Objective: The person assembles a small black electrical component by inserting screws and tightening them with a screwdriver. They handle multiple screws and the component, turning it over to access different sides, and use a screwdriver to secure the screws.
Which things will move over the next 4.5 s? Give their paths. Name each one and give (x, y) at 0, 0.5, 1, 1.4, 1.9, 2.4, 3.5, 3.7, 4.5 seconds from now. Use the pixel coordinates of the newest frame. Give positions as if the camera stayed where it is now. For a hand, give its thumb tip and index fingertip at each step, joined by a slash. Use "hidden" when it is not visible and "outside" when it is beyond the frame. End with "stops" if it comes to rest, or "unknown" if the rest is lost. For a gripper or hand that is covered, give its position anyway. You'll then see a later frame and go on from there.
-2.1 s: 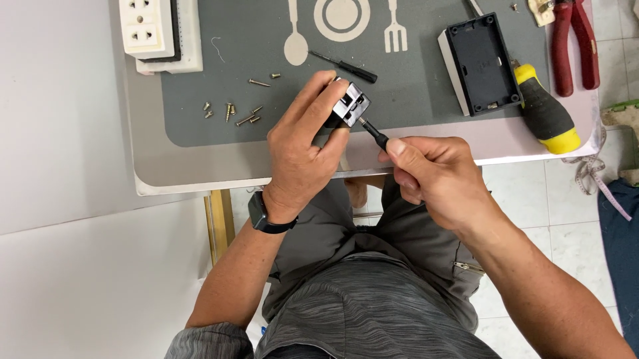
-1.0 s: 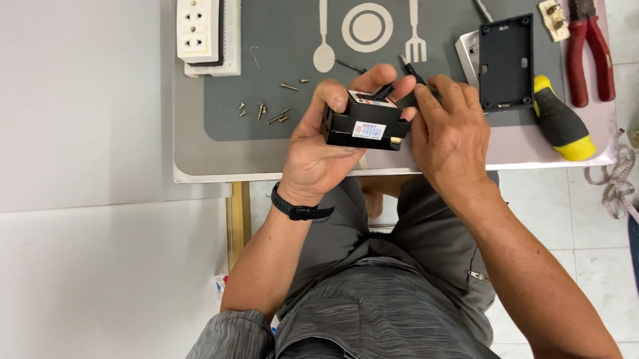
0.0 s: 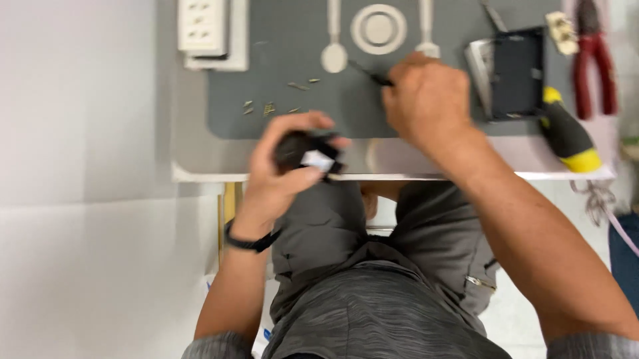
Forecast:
black circuit breaker: (308, 156) (368, 129) (371, 128) (357, 125) (371, 134) (365, 126) (376, 132) stops
thin black screwdriver: (379, 79) (461, 148) (413, 163) (393, 166) (407, 175) (403, 169) (410, 163) (422, 177) (413, 156)
left hand: (320, 169)/(315, 127) (376, 141)/(381, 102) (382, 140)/(385, 105) (376, 137)/(370, 108) (383, 135)/(386, 113) (384, 134)/(376, 99) (368, 128)/(385, 111) (366, 126)/(383, 106) (367, 131)/(383, 99)
right hand: (391, 87)/(402, 88) (456, 157)/(465, 151) (378, 156)/(385, 161) (388, 175)/(401, 174) (396, 177)/(398, 156) (392, 169)/(392, 150) (400, 163)/(399, 148) (414, 172)/(406, 164) (405, 160)/(402, 149)

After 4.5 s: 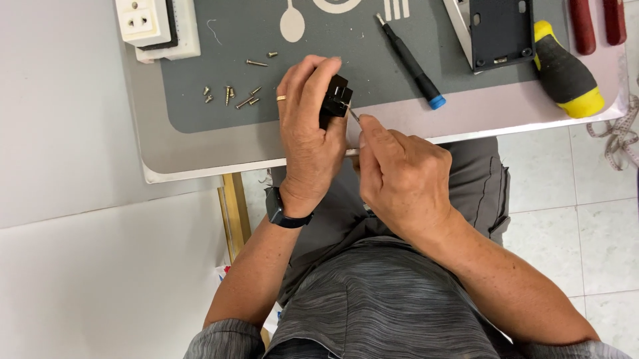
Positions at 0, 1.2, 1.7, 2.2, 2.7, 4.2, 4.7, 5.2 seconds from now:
black circuit breaker: (336, 99) (333, 102) (325, 100) (341, 118) (343, 122) (356, 117) (361, 121) (357, 126)
thin black screwdriver: (363, 128) hidden (402, 138) (404, 132) (386, 135) (409, 141) (401, 135) (386, 132)
left hand: (331, 104)/(338, 65) (343, 101)/(342, 70) (347, 102)/(333, 70) (317, 97)/(329, 50) (309, 86)/(343, 59) (364, 126)/(368, 82) (371, 126)/(373, 78) (379, 133)/(371, 111)
right hand: (374, 131)/(367, 119) (408, 133)/(400, 139) (398, 138)/(390, 125) (398, 132)/(390, 117) (379, 135)/(362, 129) (407, 132)/(401, 127) (413, 132)/(407, 136) (374, 146)/(389, 117)

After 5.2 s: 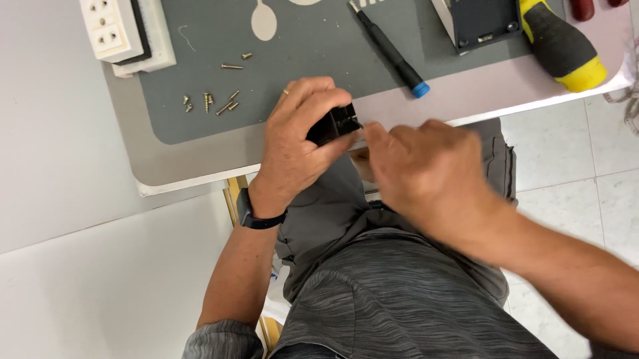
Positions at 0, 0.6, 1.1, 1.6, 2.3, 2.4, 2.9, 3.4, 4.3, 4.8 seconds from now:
black circuit breaker: (335, 123) (333, 133) (324, 122) (292, 137) (283, 124) (283, 126) (293, 131) (304, 119) (315, 114) (310, 121)
thin black screwdriver: (363, 128) (364, 128) (353, 130) (376, 136) (379, 156) (372, 163) (333, 165) (355, 151) (356, 132) (376, 117)
left hand: (361, 128)/(348, 106) (368, 135)/(349, 117) (342, 110)/(334, 98) (271, 124)/(310, 110) (237, 76)/(304, 87) (231, 78)/(304, 87) (238, 95)/(296, 95) (295, 108)/(280, 47) (286, 89)/(310, 84) (287, 92)/(330, 112)
right hand: (354, 143)/(363, 112) (383, 121)/(425, 157) (357, 144)/(362, 127) (377, 143)/(377, 134) (345, 159)/(367, 154) (327, 170)/(349, 170) (304, 161)/(341, 176) (320, 156)/(363, 165) (345, 138)/(330, 145) (333, 111)/(335, 110)

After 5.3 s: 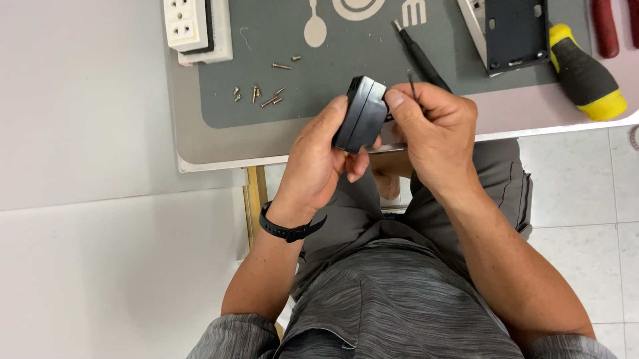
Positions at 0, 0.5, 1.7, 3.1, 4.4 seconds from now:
black circuit breaker: (361, 115) (367, 112) (364, 105) (363, 114) (384, 142)
thin black screwdriver: (417, 100) (422, 91) (403, 104) (450, 120) (477, 174)
left hand: (340, 99)/(371, 118) (346, 103)/(363, 80) (385, 125)/(365, 76) (356, 137)/(369, 84) (353, 155)/(401, 130)
right hand: (386, 92)/(378, 96) (402, 90)/(389, 80) (398, 70)/(389, 120) (438, 120)/(433, 114) (454, 172)/(449, 173)

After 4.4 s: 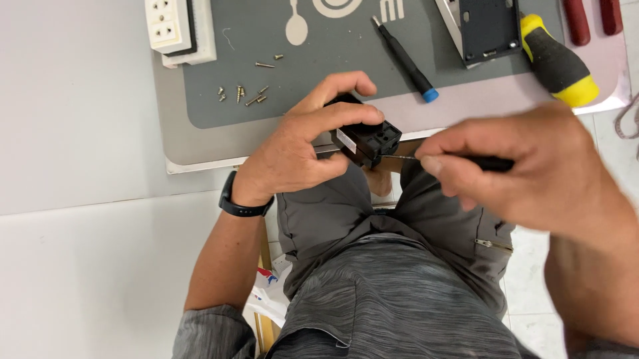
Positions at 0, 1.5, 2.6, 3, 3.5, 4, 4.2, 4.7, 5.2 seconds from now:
black circuit breaker: (363, 135) (359, 143) (369, 159) (389, 139) (389, 139) (354, 128) (359, 130) (363, 113) (345, 108)
thin black screwdriver: (451, 161) (458, 162) (469, 153) (458, 117) (418, 104) (382, 92) (384, 99) (390, 103) (406, 139)
left hand: (334, 149)/(378, 122) (375, 172)/(375, 123) (389, 168)/(386, 138) (388, 146)/(388, 122) (403, 163)/(382, 120) (375, 159)/(337, 90) (375, 157)/(345, 110) (357, 133)/(341, 85) (354, 128)/(340, 84)
right hand: (429, 160)/(425, 161) (452, 154)/(440, 152) (474, 141)/(455, 145) (456, 130)/(449, 105) (432, 139)/(427, 92) (398, 122)/(393, 97) (412, 112)/(393, 103) (397, 129)/(397, 105) (396, 132)/(404, 129)

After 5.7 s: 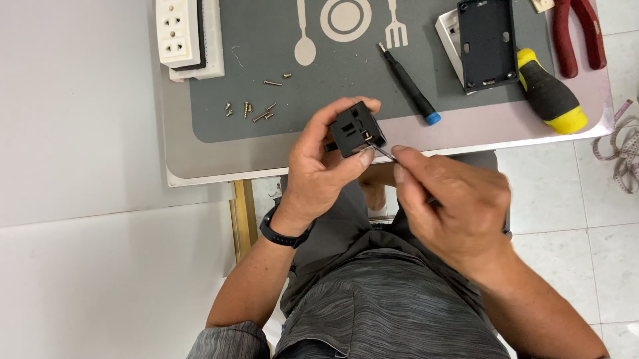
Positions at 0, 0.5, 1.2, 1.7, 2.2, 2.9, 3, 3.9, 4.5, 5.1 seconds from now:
black circuit breaker: (355, 131) (370, 136) (352, 112) (345, 107) (349, 109) (350, 115) (352, 116) (347, 126) stops
thin black screwdriver: (407, 174) (394, 188) (382, 157) (396, 142) (406, 129) (395, 142) (399, 146) (374, 137) (371, 136) (381, 159)
left hand: (371, 154)/(358, 105) (373, 157)/(372, 107) (371, 129)/(352, 84) (356, 113)/(329, 72) (363, 119)/(338, 72) (363, 126)/(350, 86) (365, 128)/(350, 86) (369, 128)/(358, 104) (372, 120)/(354, 100) (377, 136)/(363, 107)
right hand: (405, 162)/(398, 151) (395, 180)/(387, 170) (384, 154)/(374, 146) (392, 130)/(381, 119) (397, 120)/(383, 114) (395, 139)/(388, 123) (398, 137)/(387, 122) (385, 145)/(373, 134) (388, 147)/(378, 138) (382, 155)/(372, 148)

